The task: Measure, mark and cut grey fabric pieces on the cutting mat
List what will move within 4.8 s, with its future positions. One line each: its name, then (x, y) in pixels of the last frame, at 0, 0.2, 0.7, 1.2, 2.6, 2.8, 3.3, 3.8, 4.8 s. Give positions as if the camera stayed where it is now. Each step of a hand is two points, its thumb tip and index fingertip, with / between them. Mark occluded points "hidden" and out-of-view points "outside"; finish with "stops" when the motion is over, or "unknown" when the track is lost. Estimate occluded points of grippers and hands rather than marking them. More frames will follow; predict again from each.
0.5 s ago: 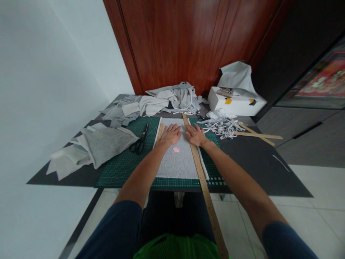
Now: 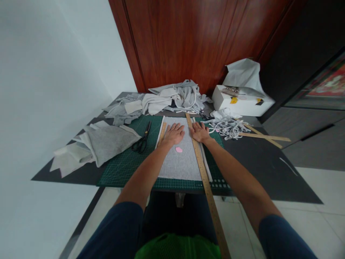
left hand: (183, 132)/(183, 126) (183, 132)/(183, 126) (183, 132)/(184, 126) (183, 132)/(183, 126) (184, 131)/(184, 125) (192, 133)/(193, 129) (201, 142)/(201, 132) (199, 143)/(201, 132) (198, 141)/(200, 135)
right hand: (191, 128)/(192, 124) (192, 129)/(193, 123) (191, 131)/(190, 125) (195, 131)/(196, 125) (197, 131)/(197, 125) (197, 132)/(198, 124) (198, 132)/(198, 125) (201, 132)/(200, 125) (200, 138)/(196, 133)

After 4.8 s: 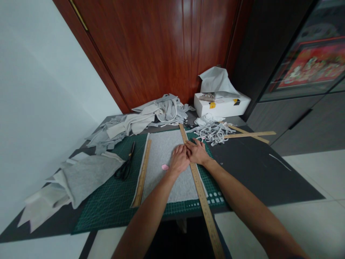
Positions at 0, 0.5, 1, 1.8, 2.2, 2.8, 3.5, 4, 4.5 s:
left hand: (187, 154)/(188, 147) (186, 154)/(187, 147) (178, 145)/(183, 141) (168, 140)/(169, 135) (168, 140)/(168, 135) (168, 140)/(168, 135) (193, 162)/(193, 150) stops

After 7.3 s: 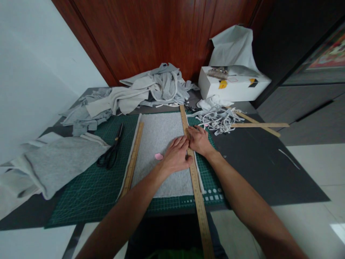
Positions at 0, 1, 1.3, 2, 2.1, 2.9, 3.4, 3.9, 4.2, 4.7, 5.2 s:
small red tailor's chalk: hidden hidden hidden hidden hidden hidden hidden hidden hidden (207, 125) (190, 132)
left hand: (191, 157)/(190, 141) (191, 156)/(191, 141) (191, 155)/(191, 140) (187, 152)/(193, 143) (186, 151)/(193, 143) (181, 140)/(188, 141) (179, 141)/(188, 141) (190, 146)/(190, 145) (191, 147)/(191, 144) (190, 148)/(191, 144) (191, 150)/(194, 143)
right hand: (189, 138)/(186, 130) (188, 138)/(186, 130) (188, 138)/(185, 130) (189, 132)/(186, 132) (191, 133)/(187, 133) (202, 145)/(199, 144) (209, 127)/(206, 125) (206, 125)/(205, 125) (205, 125)/(204, 124) (206, 123)/(204, 126) (189, 132)/(187, 131)

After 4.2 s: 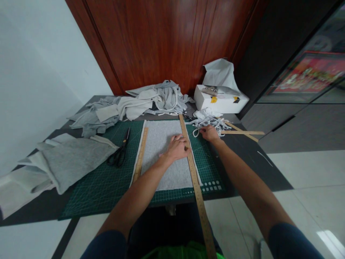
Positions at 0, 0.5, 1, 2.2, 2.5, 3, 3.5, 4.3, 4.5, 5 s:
small red tailor's chalk: hidden (203, 131) (188, 137) (191, 138) (191, 138) (188, 134) (188, 127) (187, 124) (187, 123) (186, 119)
left hand: (190, 148)/(189, 147) (189, 149)/(189, 147) (190, 151)/(192, 146) (192, 153)/(190, 145) (191, 151)/(189, 146) (190, 152)/(189, 143) (187, 142)/(187, 144) (186, 141)/(187, 140) (186, 141)/(187, 139) (186, 145)/(188, 138)
right hand: (201, 131)/(200, 131) (202, 130)/(200, 132) (188, 136)/(186, 136) (191, 137)/(190, 138) (190, 138)/(189, 138) (189, 133)/(187, 132) (187, 128)/(186, 128) (186, 124)/(185, 124) (186, 123)/(185, 123) (185, 121)/(184, 121)

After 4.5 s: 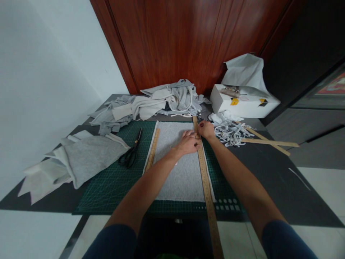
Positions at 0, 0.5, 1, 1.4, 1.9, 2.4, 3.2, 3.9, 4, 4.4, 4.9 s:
small red tailor's chalk: (201, 125) (200, 122) (200, 122) (200, 124) (201, 126) (201, 127) (202, 132) (204, 137) (204, 138) (205, 140) (206, 145)
left hand: (198, 146)/(200, 143) (199, 150)/(201, 142) (199, 150)/(200, 142) (199, 150)/(200, 142) (199, 150)/(201, 142) (199, 150)/(201, 143) (200, 150)/(200, 143) (199, 149)/(200, 145) (200, 149)/(200, 143) (202, 154)/(201, 145) (203, 156)/(202, 146)
right hand: (199, 126)/(198, 125) (198, 123)/(197, 123) (199, 123)/(198, 123) (199, 125)/(198, 125) (200, 127)/(199, 127) (200, 127)/(199, 127) (201, 134)/(200, 133) (202, 138)/(200, 138) (202, 139)/(201, 139) (203, 142)/(201, 142) (205, 146)/(203, 145)

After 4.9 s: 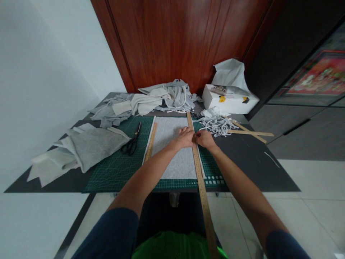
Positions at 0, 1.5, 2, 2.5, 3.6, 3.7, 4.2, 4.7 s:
small red tailor's chalk: (198, 136) (200, 145) (201, 149) (202, 154) (205, 166) (206, 169) (208, 173) (209, 149)
left hand: (195, 145)/(194, 137) (198, 160)/(195, 150) (198, 158)/(195, 155) (200, 166)/(195, 157) (198, 163)/(202, 158) (198, 163)/(202, 158) (199, 163)/(202, 157) (198, 163)/(200, 155)
right hand: (197, 137)/(195, 137) (199, 147)/(197, 147) (200, 151)/(198, 149) (201, 156)/(199, 155) (204, 169)/(202, 168) (205, 172)/(202, 172) (207, 177)/(203, 177) (209, 150)/(207, 149)

